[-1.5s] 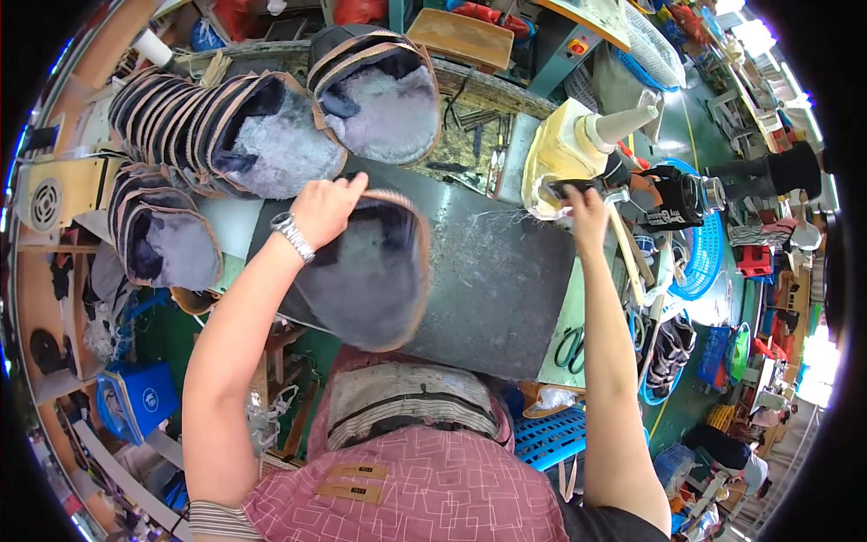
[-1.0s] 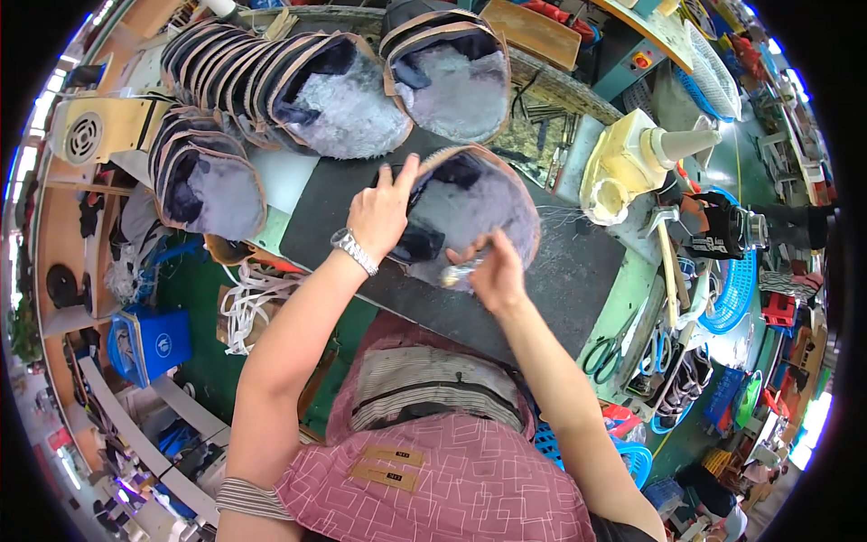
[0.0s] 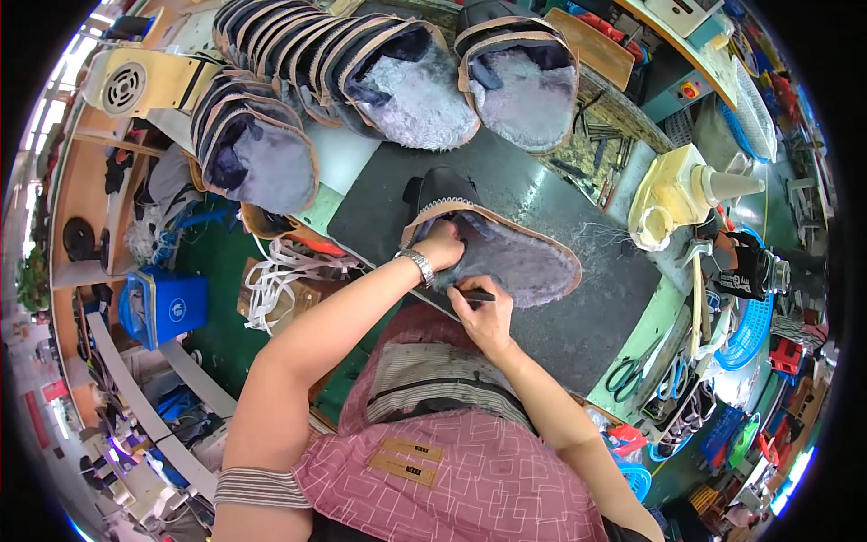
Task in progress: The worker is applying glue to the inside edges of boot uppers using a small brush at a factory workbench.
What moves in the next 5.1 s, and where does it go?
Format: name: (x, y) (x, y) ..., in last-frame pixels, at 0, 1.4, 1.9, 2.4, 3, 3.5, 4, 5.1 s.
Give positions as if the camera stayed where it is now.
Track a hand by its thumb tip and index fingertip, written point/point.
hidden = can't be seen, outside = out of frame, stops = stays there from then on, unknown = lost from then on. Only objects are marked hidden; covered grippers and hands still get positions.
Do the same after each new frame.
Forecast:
small black-handled glue brush: (471, 294) hidden (587, 99) (562, 208) (538, 281) (678, 233) (545, 297) (594, 283)
black fur-lined boot upper: (494, 251) (299, 154) (279, 161) stops
black fur-lined boot upper: (522, 88) (526, 90) (541, 131) (461, 259) (462, 268) (453, 260) (465, 275) (471, 266)
left hand: (462, 244)/(457, 245) (250, 167)/(209, 139) (533, 296)/(547, 279) (492, 317)/(501, 299) (522, 302)/(520, 271) (507, 289)/(508, 271) (502, 260)/(506, 251) (530, 276)/(522, 270)
right hand: (451, 291)/(466, 286) (548, 46)/(541, 34) (614, 110)/(619, 105) (534, 296)/(524, 272) (541, 296)/(528, 270) (675, 231)/(673, 230) (534, 306)/(551, 292) (585, 278)/(595, 278)

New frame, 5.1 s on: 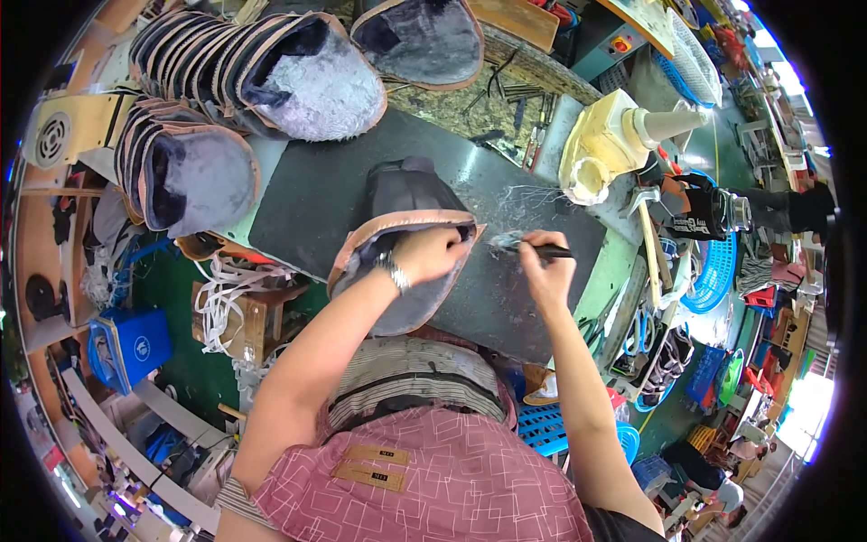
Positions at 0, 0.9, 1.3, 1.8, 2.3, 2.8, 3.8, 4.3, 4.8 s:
small black-handled glue brush: (532, 248) (446, 260) (421, 254) (535, 73) (508, 26) outside (479, 196) (502, 221) (610, 203)
black fur-lined boot upper: (404, 251) (428, 208) (430, 213) (388, 189) (175, 189) (191, 189) (206, 184) stops
black fur-lined boot upper: (419, 41) (419, 41) (419, 41) (419, 41) (432, 41) (487, 75) (415, 220) (426, 212) (402, 220)
left hand: (463, 252)/(455, 246) (409, 235)/(401, 223) (396, 208)/(393, 209) (421, 238)/(443, 210) (156, 211)/(128, 196) (170, 214)/(122, 205) (448, 272)/(451, 250) (448, 270)/(455, 247) (456, 225)/(452, 224)
right hand: (521, 245)/(533, 243) (445, 249)/(445, 254) (406, 254)/(422, 247) (515, 56)/(520, 39) (405, 3)/outside outside (468, 205)/(469, 198) (470, 191)/(472, 198) (610, 202)/(606, 192)

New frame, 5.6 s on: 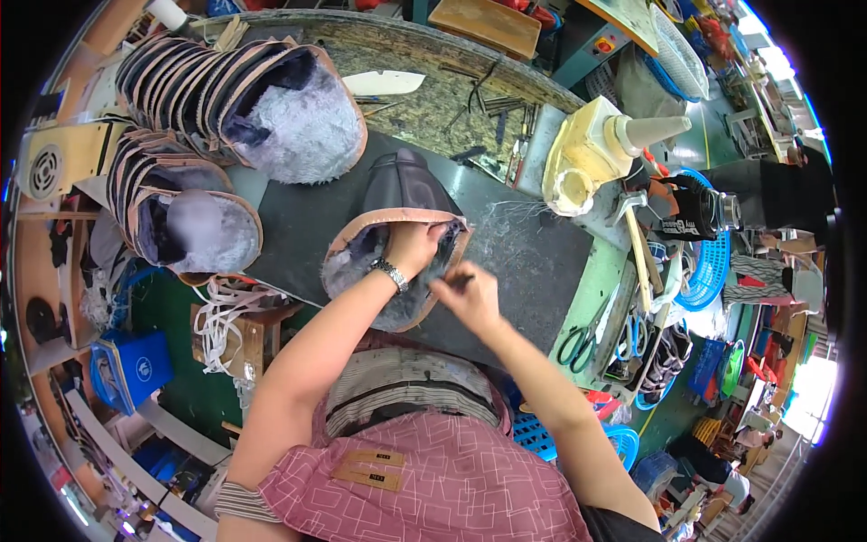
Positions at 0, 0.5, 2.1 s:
small black-handled glue brush: (450, 280) (505, 249) (422, 300)
black fur-lined boot upper: (396, 255) (404, 246) (424, 237)
left hand: (441, 227)/(440, 218) (450, 209)/(440, 208) (395, 263)/(385, 231)
right hand: (432, 284)/(450, 279) (495, 246)/(502, 248) (418, 277)/(420, 281)

